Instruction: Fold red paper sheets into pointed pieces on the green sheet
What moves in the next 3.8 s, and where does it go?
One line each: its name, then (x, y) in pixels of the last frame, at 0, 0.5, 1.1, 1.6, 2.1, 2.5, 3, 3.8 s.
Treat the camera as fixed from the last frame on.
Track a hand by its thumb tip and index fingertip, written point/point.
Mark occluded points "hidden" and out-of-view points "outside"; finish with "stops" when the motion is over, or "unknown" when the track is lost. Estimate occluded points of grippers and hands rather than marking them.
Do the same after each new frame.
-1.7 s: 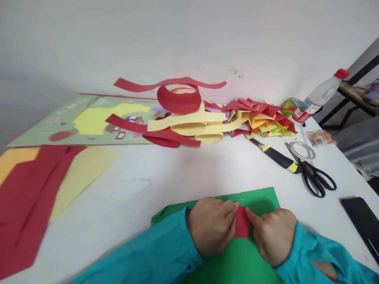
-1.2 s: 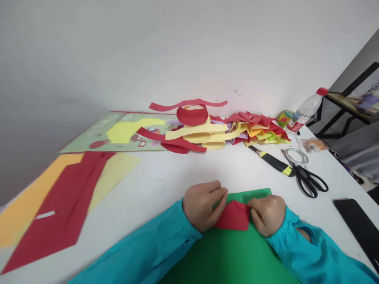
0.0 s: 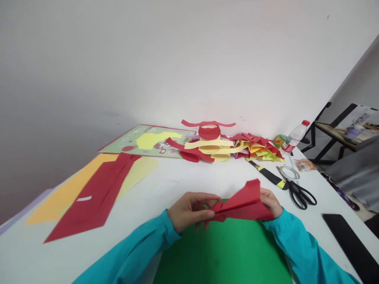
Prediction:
folded red paper airplane: (243, 205) (250, 201) (250, 192) (254, 187) (259, 189) (262, 189) (259, 190) (255, 192)
left hand: (216, 216)/(222, 201) (232, 214)/(231, 200) (230, 214)/(230, 203) (224, 223)/(230, 213) (224, 216)/(226, 215) (221, 217)/(219, 230) (226, 221)/(222, 217) (226, 223)/(223, 232)
right hand: (253, 197)/(246, 197) (236, 218)/(233, 201) (239, 207)/(236, 194) (246, 203)/(247, 195) (248, 201)/(249, 187) (248, 204)/(250, 187) unknown

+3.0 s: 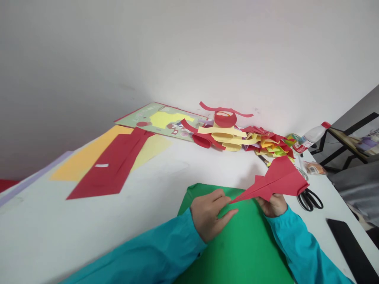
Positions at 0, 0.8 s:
left hand: (237, 209)/(232, 205) (236, 211)/(230, 218)

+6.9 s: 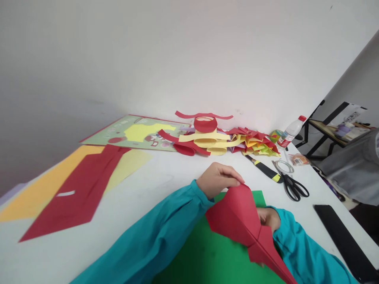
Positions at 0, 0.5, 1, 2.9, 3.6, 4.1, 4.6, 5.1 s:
folded red paper airplane: (244, 225) (246, 222) (257, 200) (307, 150) (241, 129) (229, 131) (218, 132) (224, 130)
left hand: (241, 185)/(244, 185) (240, 177)/(242, 173) (234, 169)/(236, 164) (251, 140)/(247, 144) (230, 134)/(233, 137) (231, 134)/(231, 138) (230, 135)/(226, 139) (229, 143)/(230, 138)
right hand: (272, 248)/(246, 236) (274, 238)/(249, 232) (271, 216)/(255, 214) (281, 153)/(276, 144) (244, 146)/(240, 147) (236, 150)/(229, 154) (246, 156)/(233, 169) (247, 167)/(243, 163)

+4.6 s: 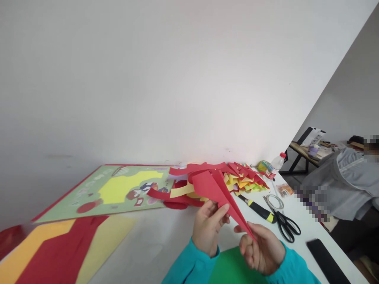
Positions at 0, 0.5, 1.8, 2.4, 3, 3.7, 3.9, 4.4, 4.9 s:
folded red paper airplane: (218, 194) (224, 191) (215, 192) (239, 177) (243, 166) stops
left hand: (232, 204)/(227, 202) (232, 212)/(231, 203) (229, 208)/(227, 197) (236, 206)/(233, 202) (232, 205)/(230, 205) stops
right hand: (247, 219)/(235, 231) (249, 229)/(243, 223) (244, 236)/(248, 223) (260, 204)/(260, 200) (254, 170)/(254, 167) (250, 171)/(249, 167) (250, 171)/(250, 167) (251, 172)/(250, 168) (252, 176)/(251, 170)

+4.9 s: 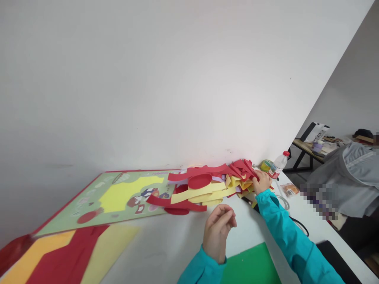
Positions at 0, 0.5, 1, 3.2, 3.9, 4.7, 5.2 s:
green illustrated paper pack: (115, 198) (115, 198) (115, 198) (110, 187) (112, 186) (110, 184) (121, 179)
flat red paper sheet: hidden hidden hidden (97, 215) (98, 210) (91, 212) (98, 206)
left hand: (233, 211)/(231, 212) (239, 222)/(237, 221) outside/(72, 274) (41, 220)/(38, 221) (67, 224)/(55, 221) (67, 222)/(53, 221) (53, 218)/(53, 224)
right hand: (256, 177)/(254, 171) (243, 242)/(236, 233) (238, 233)/(234, 231) (136, 194)/(123, 189) (140, 199)/(124, 194) (131, 203)/(122, 198) (129, 192)/(127, 189)

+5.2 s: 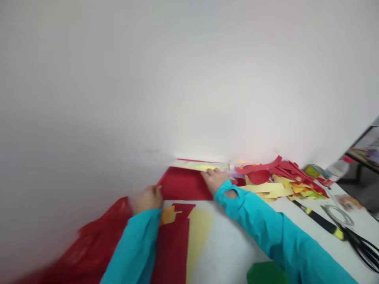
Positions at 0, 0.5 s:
left hand: (158, 188)/(157, 191) (163, 182)/(164, 182)

